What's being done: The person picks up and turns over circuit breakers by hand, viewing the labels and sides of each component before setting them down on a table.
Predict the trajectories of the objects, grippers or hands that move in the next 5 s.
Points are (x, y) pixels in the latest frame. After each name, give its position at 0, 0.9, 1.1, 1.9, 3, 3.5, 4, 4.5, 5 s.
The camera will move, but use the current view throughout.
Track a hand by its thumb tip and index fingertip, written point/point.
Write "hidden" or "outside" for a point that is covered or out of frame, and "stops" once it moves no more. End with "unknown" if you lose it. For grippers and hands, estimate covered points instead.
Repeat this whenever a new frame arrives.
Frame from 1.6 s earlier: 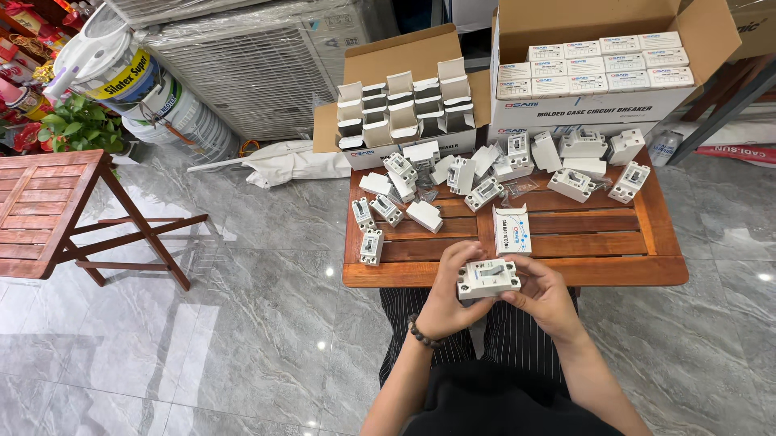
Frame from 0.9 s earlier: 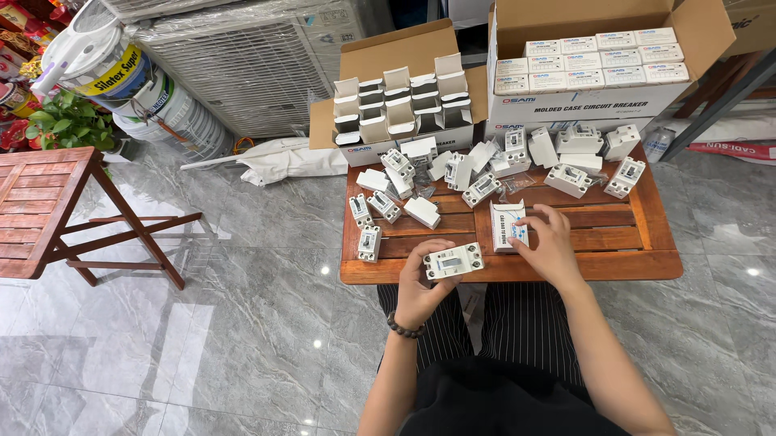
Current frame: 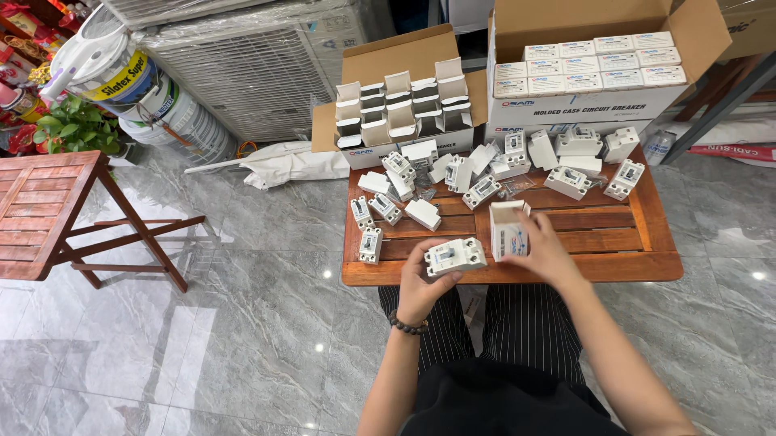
white circuit breaker: (455, 257) (512, 238) (512, 233) (514, 245) (509, 255) hidden hidden hidden hidden
small white cardboard breaker box: (509, 233) (521, 255) (518, 255) (522, 255) (516, 252) (541, 241) (547, 235) stops
small clear bag of screws: hidden hidden hidden hidden hidden hidden hidden (413, 215) (497, 249)
left hand: (460, 274)/(443, 245) (509, 252)/(509, 224) (508, 245)/(510, 218) (511, 255)/(517, 238) (505, 257)/(503, 256) (440, 238)/(444, 227) (404, 215)/(403, 209) (420, 217)/(424, 197) (477, 256)/(484, 250)
right hand: (499, 265)/(514, 210) (507, 268)/(529, 230) (510, 269)/(530, 230) (505, 275)/(530, 236) (523, 249)/(524, 245) (558, 238)/(555, 234) (567, 245)/(582, 234) (535, 254)/(536, 239) (518, 255)/(514, 249)

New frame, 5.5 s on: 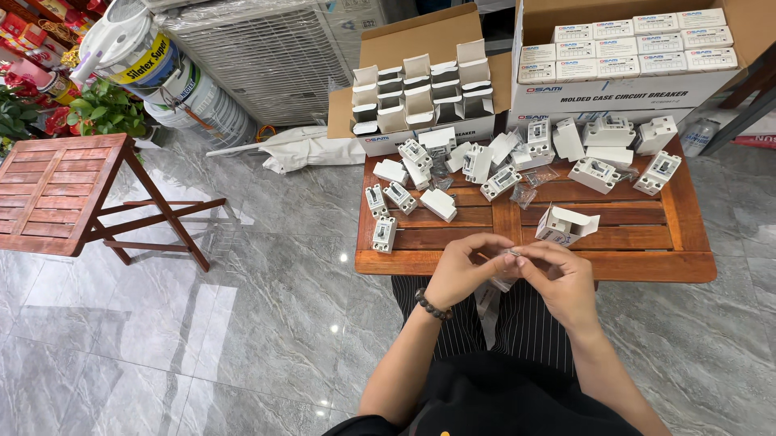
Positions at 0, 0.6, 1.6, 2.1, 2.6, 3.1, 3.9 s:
small clear bag of screws: (506, 263) (511, 257) (508, 243) (498, 256) (498, 252) (501, 253) (524, 255)
left hand: (512, 256)/(512, 244) (499, 250)/(494, 236) (503, 258)/(509, 248) (503, 257)/(500, 250) (492, 249)/(492, 245) (491, 252)/(494, 254) (517, 251)/(513, 247)
right hand: (516, 259)/(515, 246) (518, 251)/(517, 245) (524, 249)/(516, 238) (513, 257)/(518, 240) (515, 257)/(520, 250) (509, 259)/(509, 246) (529, 256)/(535, 246)

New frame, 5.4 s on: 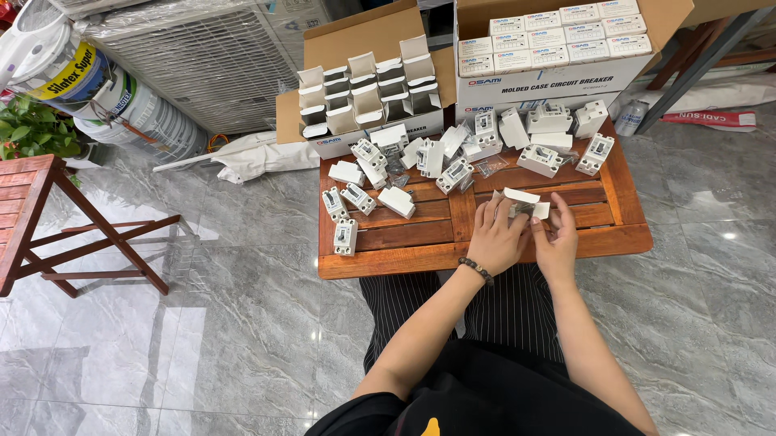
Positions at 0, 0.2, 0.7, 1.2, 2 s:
left hand: (527, 227)/(522, 218) (524, 227)/(522, 207) (520, 231)/(525, 212) (508, 196)/(517, 173) (506, 218)/(514, 196)
right hand: (536, 218)/(556, 190) (534, 218)/(549, 198) (542, 211)/(542, 196) (531, 208)/(536, 197) (536, 216)/(534, 203)

